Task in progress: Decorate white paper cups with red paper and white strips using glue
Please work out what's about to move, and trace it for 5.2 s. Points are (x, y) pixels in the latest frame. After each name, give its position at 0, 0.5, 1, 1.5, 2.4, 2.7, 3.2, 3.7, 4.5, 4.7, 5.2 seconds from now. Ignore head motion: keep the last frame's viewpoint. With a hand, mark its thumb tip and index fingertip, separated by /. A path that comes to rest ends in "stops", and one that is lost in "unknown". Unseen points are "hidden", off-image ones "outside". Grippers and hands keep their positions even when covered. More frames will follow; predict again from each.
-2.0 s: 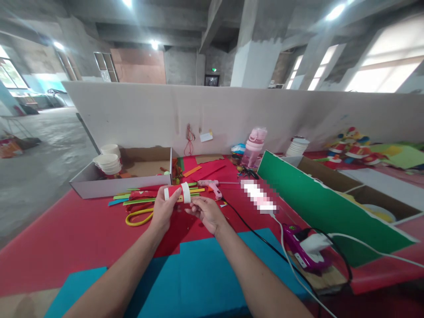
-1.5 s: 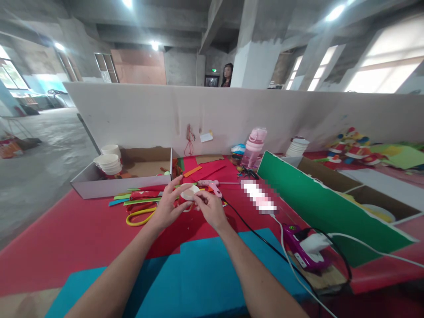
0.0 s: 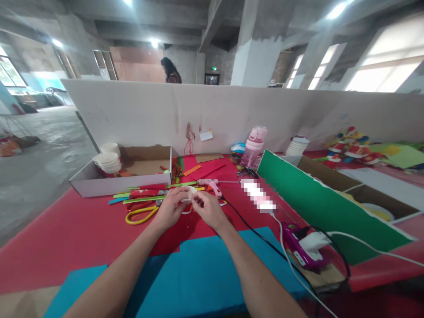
left hand: (188, 200)/(193, 200) (189, 200)/(191, 200) (189, 200)/(192, 200) (188, 199)/(190, 200) (187, 199)/(189, 201) (189, 200)/(188, 203) (180, 194)/(178, 197) (189, 199)/(192, 195) (185, 196)/(187, 201) (184, 195)/(185, 197) (187, 196)/(190, 196)
right hand: (194, 201)/(191, 202) (192, 198)/(189, 199) (194, 198)/(188, 198) (196, 195)/(190, 195) (197, 193)/(195, 195) (200, 195)/(197, 199) (195, 194)/(194, 190) (195, 197)/(190, 199) stops

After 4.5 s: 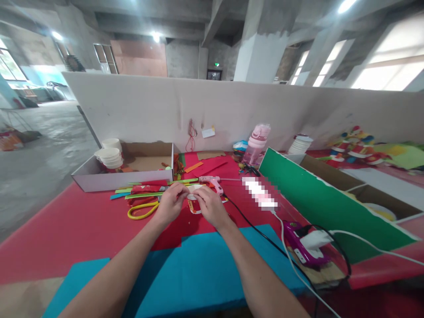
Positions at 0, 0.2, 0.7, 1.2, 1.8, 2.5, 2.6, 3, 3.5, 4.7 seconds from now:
paper cup with red wrap and white strips: (195, 199) (195, 199) (198, 196) (195, 197) (196, 197) (192, 208) (193, 207) (186, 206) (189, 206) (196, 186)
left hand: (187, 193)/(189, 197) (186, 191)/(188, 194) (189, 192)/(192, 193) (185, 192)/(186, 194) (183, 188)/(185, 185) (182, 186)/(178, 193) (176, 181)/(174, 191) (188, 188)/(186, 196) (181, 184)/(182, 195) (185, 189)/(185, 191)
right hand: (195, 194)/(190, 196) (196, 194)/(189, 196) (199, 193)/(191, 193) (199, 193)/(191, 195) (206, 184)/(205, 190) (199, 189)/(200, 197) (199, 188)/(200, 196) (196, 189)/(194, 194) (198, 190)/(198, 197) (203, 185)/(200, 189)

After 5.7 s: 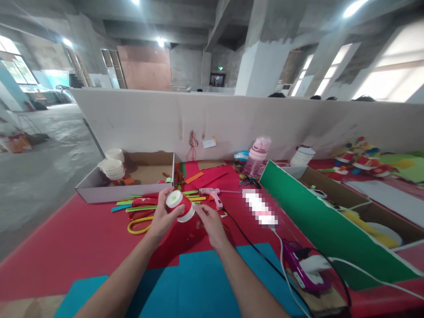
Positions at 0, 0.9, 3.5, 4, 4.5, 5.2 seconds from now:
paper cup with red wrap and white strips: (180, 206) (183, 223) (183, 213) (183, 213) (183, 213) (185, 209)
left hand: (183, 205)/(175, 190) (191, 219)/(189, 202) unknown

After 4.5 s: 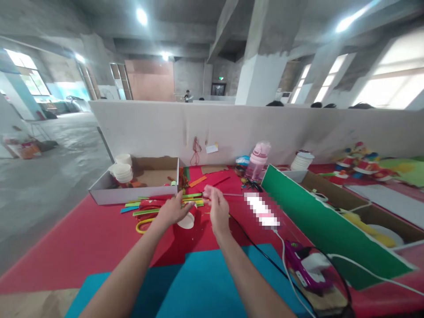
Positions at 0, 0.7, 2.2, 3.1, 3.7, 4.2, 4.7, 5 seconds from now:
paper cup with red wrap and white strips: (187, 217) (190, 211) (189, 214) (191, 216) (189, 215) (189, 202) (198, 198) (205, 206)
left hand: (195, 201)/(186, 190) (195, 209)/(192, 193) (197, 211)/(193, 197) (197, 212)/(193, 198) (196, 207)/(192, 196) (185, 197)/(182, 197) (196, 205)/(189, 208) (195, 207)/(195, 203)
right hand: (217, 193)/(208, 188) (199, 204)/(197, 195) (201, 206)/(198, 202) (201, 207)/(199, 207) (202, 210)/(198, 203) (193, 213)/(200, 194) (202, 202)/(203, 202) (201, 203)/(200, 201)

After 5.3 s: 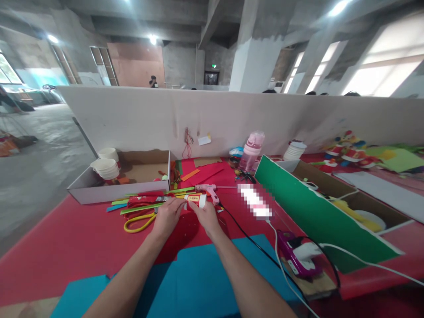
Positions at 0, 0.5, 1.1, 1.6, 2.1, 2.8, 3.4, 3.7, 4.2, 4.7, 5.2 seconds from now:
left hand: (183, 203)/(188, 202) (184, 205)/(185, 208) (185, 203)/(186, 207) (176, 202)/(181, 203) (184, 204)/(187, 203) (176, 198)/(177, 201) (179, 202)/(183, 202) (179, 200)/(180, 198) (180, 204)/(185, 205) (174, 199)/(174, 203) (179, 203)/(181, 203)
right hand: (190, 201)/(190, 201) (190, 201)/(193, 201) (191, 201)/(193, 199) (194, 198)/(195, 196) (190, 201)/(193, 199) (190, 201)/(192, 200) (197, 195)/(196, 192) (200, 194)/(198, 192) (194, 198)/(192, 197) (202, 194)/(199, 192) (205, 192)/(201, 190)

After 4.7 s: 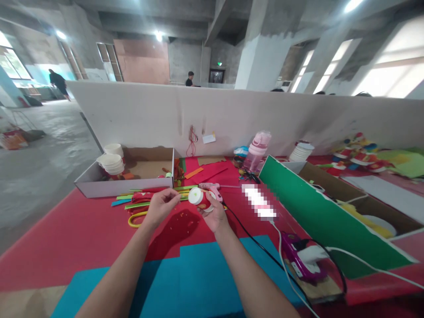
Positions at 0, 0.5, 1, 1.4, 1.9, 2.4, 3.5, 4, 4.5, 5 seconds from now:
paper cup with red wrap and white strips: (199, 198) (201, 197) (193, 207) (200, 197) (197, 198) (200, 197) (203, 197) (196, 201) (196, 202) (199, 193)
left hand: (179, 196)/(178, 200) (184, 200)/(186, 201) (188, 214)/(192, 193) (188, 199)/(188, 198) (186, 199)/(185, 201) (188, 200)/(193, 195) (184, 203)/(180, 207) (182, 199)/(185, 198) (178, 200)/(181, 201) (178, 203)/(182, 204)
right hand: (206, 192)/(204, 190) (209, 190)/(206, 188) (197, 199)/(191, 197) (196, 200)/(196, 193) (192, 202)/(192, 198) (200, 198)/(201, 191) (207, 195)/(206, 190) (189, 209)/(189, 201) (187, 210)/(186, 204) (195, 200)/(196, 190)

